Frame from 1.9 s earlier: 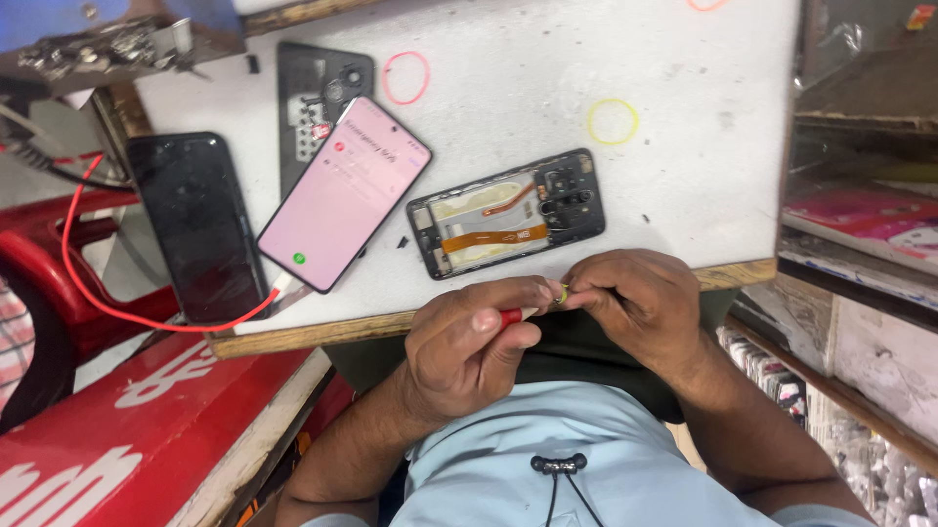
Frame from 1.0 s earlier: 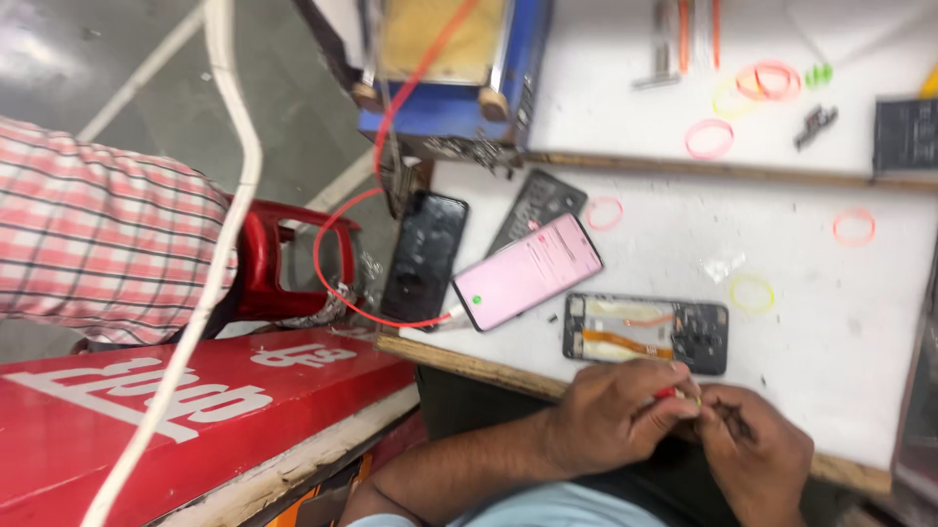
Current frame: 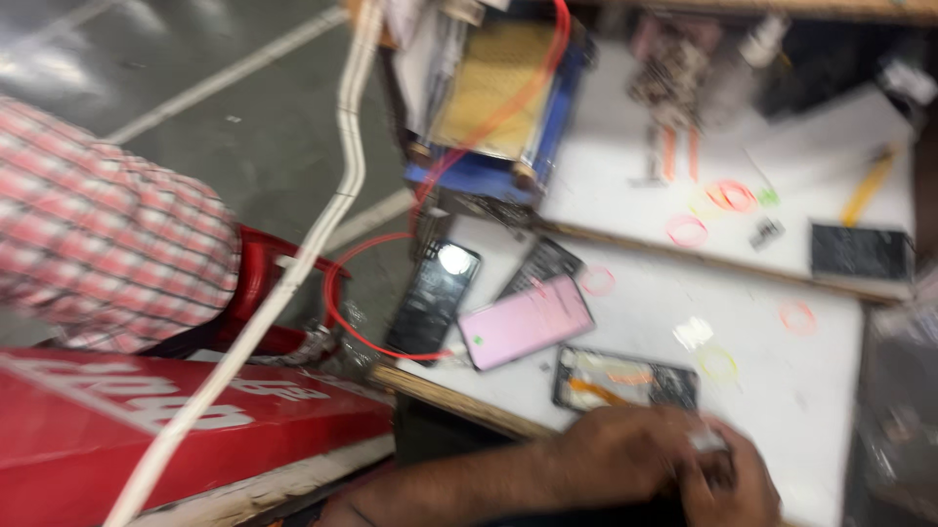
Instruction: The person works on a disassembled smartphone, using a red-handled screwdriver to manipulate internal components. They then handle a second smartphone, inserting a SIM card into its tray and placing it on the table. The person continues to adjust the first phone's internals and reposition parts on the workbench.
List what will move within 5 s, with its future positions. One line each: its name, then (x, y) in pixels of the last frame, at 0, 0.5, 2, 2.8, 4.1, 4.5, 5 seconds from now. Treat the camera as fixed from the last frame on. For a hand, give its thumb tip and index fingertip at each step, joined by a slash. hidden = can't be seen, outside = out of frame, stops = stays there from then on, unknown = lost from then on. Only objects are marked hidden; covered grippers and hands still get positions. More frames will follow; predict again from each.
red-handled screwdriver: (675, 414) (685, 402) hidden hidden (674, 434) (689, 446) (687, 409)
left hand: (676, 451)/(698, 439) (698, 417)/(700, 382) (685, 413)/(729, 410) (694, 433)/(739, 418) (697, 449)/(707, 404) (698, 454)/(712, 416) (695, 426)/(701, 389)
right hand: (704, 441)/(720, 424) (751, 447)/(757, 439) (746, 384)/(751, 389) (673, 460)/(682, 456) (682, 453)/(697, 451) (687, 454)/(700, 448) (701, 455)/(730, 432)

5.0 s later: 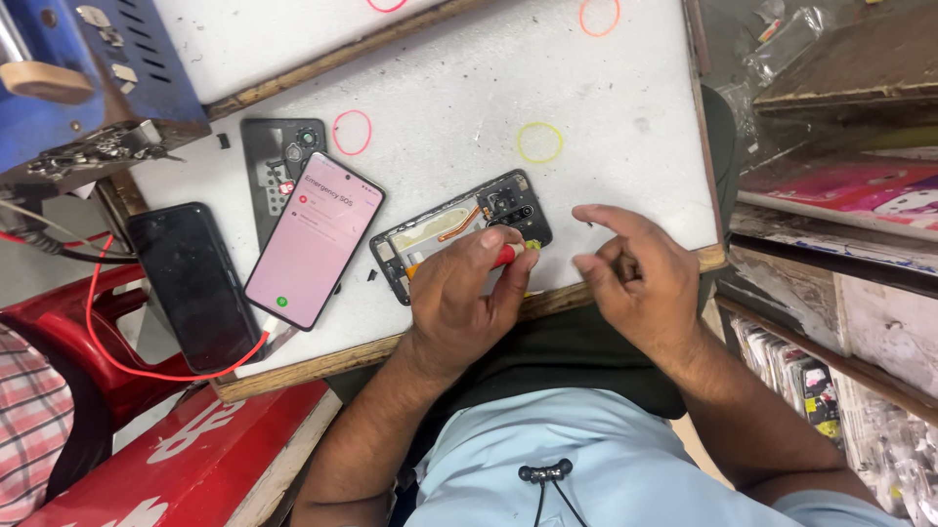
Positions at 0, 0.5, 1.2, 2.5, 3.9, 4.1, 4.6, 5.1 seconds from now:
red-handled screwdriver: (506, 255) (513, 261) (555, 255) (537, 240) (477, 253) (502, 257) (524, 272) (457, 259)
left hand: (536, 254)/(494, 233) (547, 249)/(558, 232) (568, 276)/(609, 258) (536, 248)/(578, 232) (510, 259)/(456, 220) (528, 265)/(479, 229) (543, 274)/(522, 261) (496, 256)/(467, 229)
right hand: (576, 253)/(593, 210) (629, 230)/(616, 209) (610, 223)/(602, 209) (605, 168)/(602, 146) (562, 242)/(571, 239) (552, 249)/(562, 243) (560, 250)/(565, 247) (543, 277)/(576, 212)

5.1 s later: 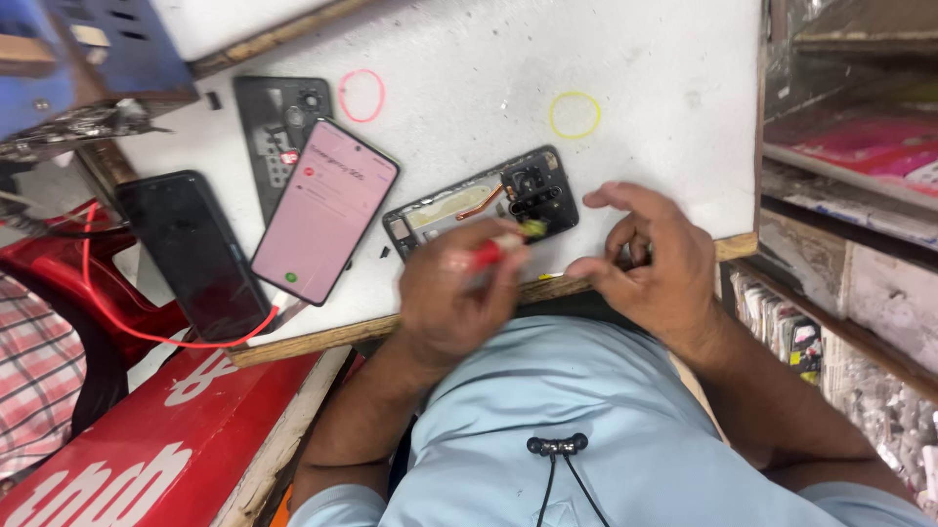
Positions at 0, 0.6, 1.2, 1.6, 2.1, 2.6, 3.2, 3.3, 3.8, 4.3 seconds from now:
red-handled screwdriver: (488, 253) (518, 226) (560, 248) (561, 229) (556, 228) (556, 237) (558, 247) (555, 242) (559, 236) (729, 71)
disassembled phone with orange flex cable: (479, 205) (479, 205) (479, 205) (479, 205) (479, 205) (479, 205) (479, 205) (479, 205) (479, 205) (502, 207)
left hand: (527, 247)/(504, 227) (548, 229)/(516, 200) (597, 292)/(618, 272) (581, 257)/(615, 246) (593, 254)/(605, 238) (590, 248)/(618, 241) (589, 269)/(606, 255) (579, 258)/(603, 249) (580, 267)/(603, 250) (487, 263)/(501, 199)
right hand: (573, 264)/(615, 194) (649, 192)/(641, 173) (633, 193)/(627, 183) (622, 196)/(615, 188) (571, 216)/(592, 176) (558, 249)/(568, 209) (577, 249)/(562, 225) (581, 255)/(567, 230) (567, 236)/(584, 216) (735, 107)/(749, 107)

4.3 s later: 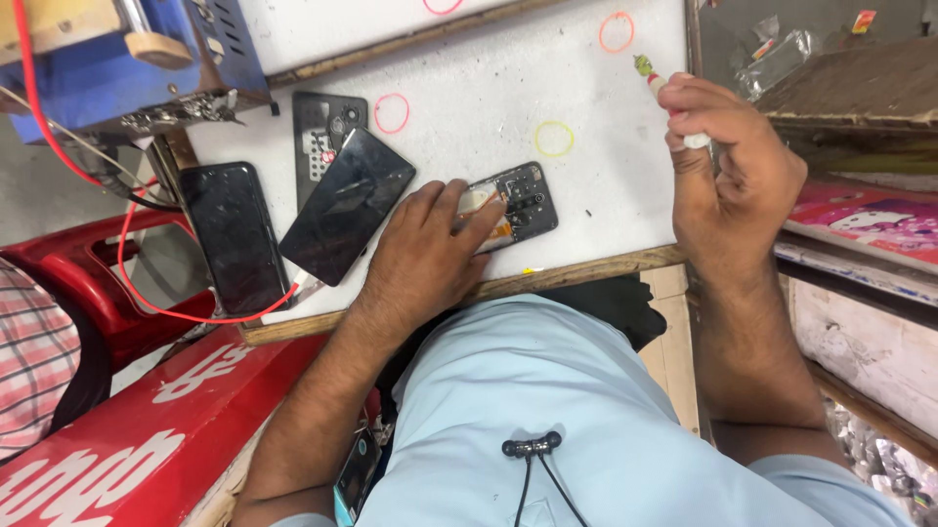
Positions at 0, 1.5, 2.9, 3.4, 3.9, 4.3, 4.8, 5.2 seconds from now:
red-handled screwdriver: (667, 95) (629, 83) stops
disassembled phone with orange flex cable: (495, 209) (540, 69) stops
green-edged smartphone: (347, 206) (366, 197) (470, 208) (462, 213) (433, 170) (469, 248) (466, 261) (440, 235)
left hand: (480, 262)/(495, 202) (374, 257)/(319, 187) (412, 236)/(430, 208) (386, 238)/(461, 211) (371, 232)/(445, 180) (412, 272)/(471, 231) (412, 269)/(469, 218) (373, 256)/(440, 213)
right hand: (674, 124)/(683, 123) (488, 246)/(478, 239) (497, 244)/(479, 218) (493, 247)/(473, 227) (365, 226)/(352, 155) outside (402, 155)/(379, 93) (495, 165)/(481, 107)

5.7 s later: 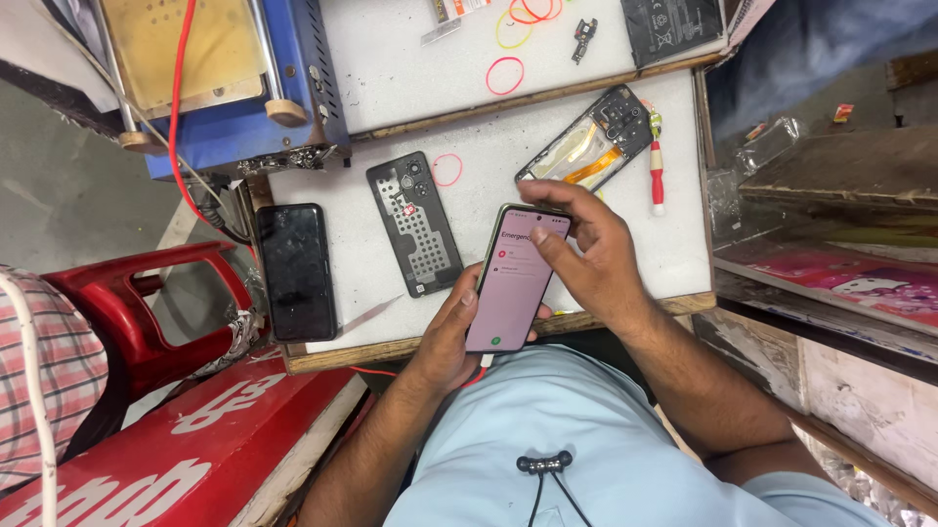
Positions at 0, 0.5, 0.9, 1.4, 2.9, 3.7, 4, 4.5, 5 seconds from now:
green-edged smartphone: (516, 280) (511, 282) (509, 279) (552, 226) (581, 227) (527, 299) (529, 298) (534, 308) (554, 363)
red charging cable: (183, 190) (183, 190) (183, 190) (199, 242) (290, 280) (302, 266) (308, 262) (292, 270) (294, 268)
left hand: (469, 293)/(511, 263) (463, 286)/(511, 261) (457, 288)/(508, 259) (493, 342)/(488, 313) (486, 316)/(481, 301) (512, 318)/(499, 293) (514, 312)/(503, 287) (506, 290)/(502, 272) (522, 335)/(513, 319)
right hand: (535, 232)/(529, 190) (558, 236)/(544, 207) (590, 238)/(556, 209) (583, 238)/(563, 234) (619, 231)/(595, 235) (555, 282)/(512, 311) (556, 279)/(515, 322) (563, 338)/(555, 263) (549, 357)/(505, 323)

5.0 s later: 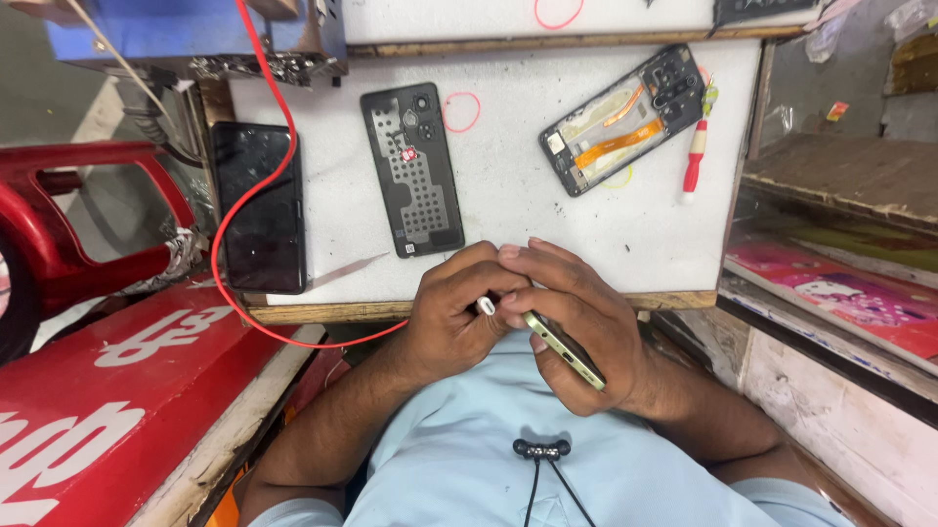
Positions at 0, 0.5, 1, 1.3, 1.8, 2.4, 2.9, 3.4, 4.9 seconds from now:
green-edged smartphone: (563, 346) (563, 341) (558, 341) (566, 338) (591, 287) (595, 301) (594, 282) (594, 275) (563, 282)
red charging cable: (256, 190) (254, 193) (259, 192) (260, 191) (275, 173) stops
clear spray bottle: hidden hidden hidden hidden hidden hidden outside outside (536, 343)
left hand: (530, 310)/(521, 289) (528, 317)/(520, 292) (522, 314)/(516, 283) (528, 316)/(520, 278) (414, 244)/(407, 213) (471, 137)/(465, 99) (582, 19)/outside outside (548, 365)/(563, 270)
right hand: (555, 337)/(517, 296) (559, 336)/(511, 303) (555, 336)/(503, 301) (565, 328)/(522, 300) (594, 289)/(560, 245) (583, 293)/(555, 246) (586, 284)/(557, 226) (585, 278)/(557, 221) (554, 285)/(528, 225)

